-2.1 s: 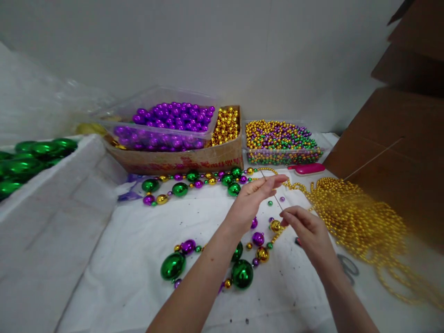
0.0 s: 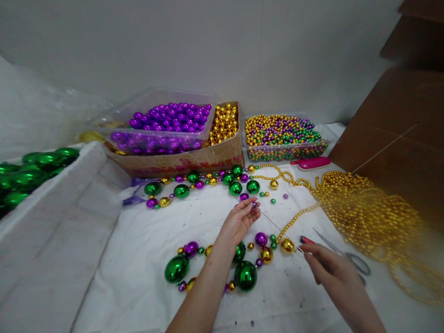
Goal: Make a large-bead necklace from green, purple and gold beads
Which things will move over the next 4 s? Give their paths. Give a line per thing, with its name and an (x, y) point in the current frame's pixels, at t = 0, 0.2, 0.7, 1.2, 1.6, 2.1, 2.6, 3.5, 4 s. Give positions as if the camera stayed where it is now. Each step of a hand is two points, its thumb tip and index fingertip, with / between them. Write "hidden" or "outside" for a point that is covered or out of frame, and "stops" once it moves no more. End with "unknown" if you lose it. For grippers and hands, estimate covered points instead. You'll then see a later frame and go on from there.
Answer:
long beading needle: (277, 228) (275, 227) (277, 211) (290, 182) (318, 142) (298, 176) (290, 201) (256, 236) (259, 234)
partly strung large-bead necklace: (230, 265) (230, 265) (230, 265) (230, 265) (222, 267) stops
large gold bead: (287, 246) (287, 246) (287, 246) (275, 239) (258, 237) stops
small purple bead: (255, 205) (254, 205) (265, 216) (282, 233) (268, 235) stops
large green bead: (235, 188) (235, 188) (235, 188) (235, 188) (235, 188) (235, 188) (236, 190) (224, 209) (224, 209)
left hand: (253, 206)/(255, 200) (254, 207)/(253, 199) (277, 208)/(276, 210) (266, 212)/(267, 200) (254, 242)/(254, 241) (237, 219)/(240, 217) (235, 198)/(242, 184) (214, 204)/(227, 206) (215, 206)/(226, 206)
right hand: (306, 255)/(299, 251) (300, 256)/(294, 252) (290, 228)/(287, 212) (300, 202)/(301, 208) (321, 189)/(322, 189) (308, 212)/(307, 211) (301, 224)/(302, 226) (282, 253)/(285, 262) (287, 254)/(291, 263)

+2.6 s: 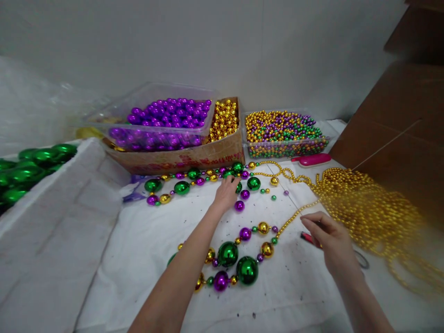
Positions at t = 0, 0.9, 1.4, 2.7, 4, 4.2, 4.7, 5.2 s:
long beading needle: (292, 197) (258, 231) (261, 230) (248, 228) (242, 190) (258, 187) (292, 166) (308, 152)
large green bead: (237, 187) (226, 205) (225, 206) (242, 215) (258, 204) (275, 223) (278, 220) (280, 226)
left hand: (237, 194)/(244, 181) (216, 201)/(229, 202) (216, 202)/(228, 203) (230, 208)/(244, 214) (246, 190)/(254, 185) (258, 179)/(268, 175) (269, 232)/(267, 203) (253, 241)/(251, 213)
right hand: (303, 221)/(304, 222) (284, 248)/(286, 257) (289, 249)/(293, 258) (268, 241)/(253, 230) (271, 216)/(268, 209) (275, 205)/(271, 192) (304, 182)/(300, 185) (307, 196)/(304, 197)

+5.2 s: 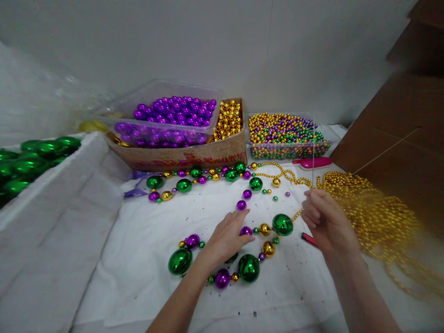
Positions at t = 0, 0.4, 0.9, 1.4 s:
long beading needle: (314, 153) (309, 182) (384, 158) (318, 187)
large green bead: (282, 225) (277, 231) (265, 225) (263, 225)
left hand: (256, 239)/(254, 212) (285, 237)/(286, 228) (272, 236)/(274, 218) (267, 192)/(273, 189)
right hand: (311, 195)/(308, 196) (324, 206)/(325, 209) (347, 207)/(348, 210) (325, 222)/(320, 218)

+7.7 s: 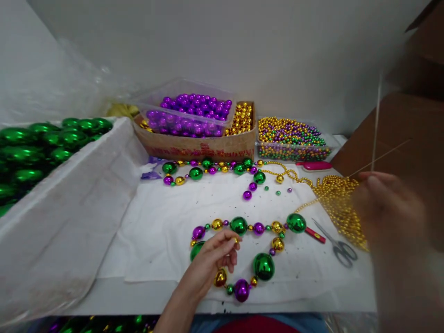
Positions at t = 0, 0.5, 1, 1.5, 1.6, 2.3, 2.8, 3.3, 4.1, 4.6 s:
long beading needle: (377, 125) (320, 185) (333, 191) (353, 137) (354, 130) (325, 170) (275, 243) (274, 241) (295, 203) (352, 152)
small gold bead: (236, 240) (253, 216) (219, 206) (180, 236) (175, 239) (222, 231) (244, 215) (247, 213) (304, 221) (354, 165)
left hand: (235, 241)/(239, 242) (251, 216)/(256, 211) (217, 203)/(225, 206) (179, 231)/(188, 238) (173, 234)/(182, 241) (223, 232)/(228, 229) (242, 216)/(243, 211) (246, 216)/(243, 211) (253, 214)/(253, 209) (233, 213)/(234, 206)
right hand: (371, 178)/(362, 179) (334, 221)/(329, 220) (353, 230)/(349, 229) (355, 168)/(356, 168) (357, 164)/(356, 164) (336, 192)/(336, 192) (300, 267)/(290, 266) (302, 269)/(293, 268) (309, 228)/(306, 231) (357, 175)/(357, 175)

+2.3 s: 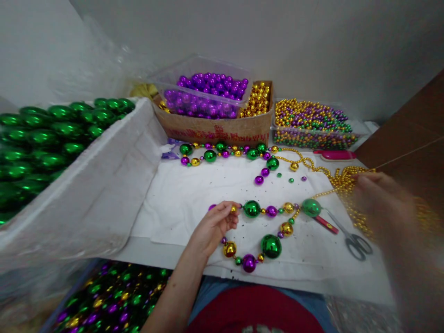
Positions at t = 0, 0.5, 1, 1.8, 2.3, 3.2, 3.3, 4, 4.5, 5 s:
long beading needle: (350, 155) (284, 226) (283, 224) (308, 190) (387, 136) (328, 187) (318, 194) (287, 211) (280, 211) (282, 211)
small gold bead: (233, 209) (254, 197) (258, 195) (317, 208) (388, 151) (335, 207) (326, 211) (301, 227) (294, 230) (296, 230)
left hand: (234, 209)/(239, 208) (253, 198)/(254, 193) (257, 198)/(254, 193) (264, 197)/(264, 192) (244, 194)/(245, 188) (268, 179)/(263, 175) (265, 175)/(262, 176) (254, 178)/(260, 177) (250, 175)/(256, 180) (252, 176)/(257, 181)
right hand: (359, 180)/(358, 180) (307, 250)/(297, 248) (310, 252)/(300, 251) (322, 215)/(318, 218) (389, 163)/(388, 163) (338, 214)/(332, 218) (331, 218)/(325, 222) (308, 230)/(302, 239) (302, 234)/(296, 244) (303, 233)/(297, 243)

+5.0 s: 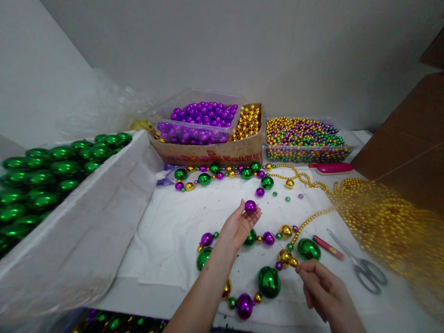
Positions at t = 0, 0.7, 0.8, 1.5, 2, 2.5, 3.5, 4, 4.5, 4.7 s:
long beading needle: (277, 240) (279, 237) (281, 239) (302, 215) (290, 220) (289, 222) (310, 207) (293, 214) stops
small gold bead: (293, 263) (290, 256) (289, 253) (315, 244) (305, 247) (304, 248) (324, 238) (310, 246) stops
large purple bead: (250, 206) (262, 215) (267, 217) (308, 231) (298, 234) (296, 236) (316, 226) (301, 233) stops
small green bead: (275, 194) (275, 194) (275, 194) (273, 195) (272, 196) (272, 196) (312, 211) (295, 219) stops
large gold bead: (289, 184) (289, 184) (289, 184) (289, 184) (289, 184) (289, 184) (289, 175) (278, 187) stops
left hand: (244, 200)/(250, 205) (258, 210)/(262, 207) (262, 214)/(267, 210) (277, 198)/(283, 196) (270, 196)/(275, 195) (272, 197)/(276, 194) (294, 183)/(294, 178) (275, 181)/(282, 187) stops
right hand: (301, 267)/(297, 278) (296, 262)/(294, 269) (295, 258)/(291, 263) (321, 251)/(315, 254) (311, 252)/(307, 259) (311, 256)/(307, 262) (329, 245)/(323, 249) (316, 252)/(309, 259) stops

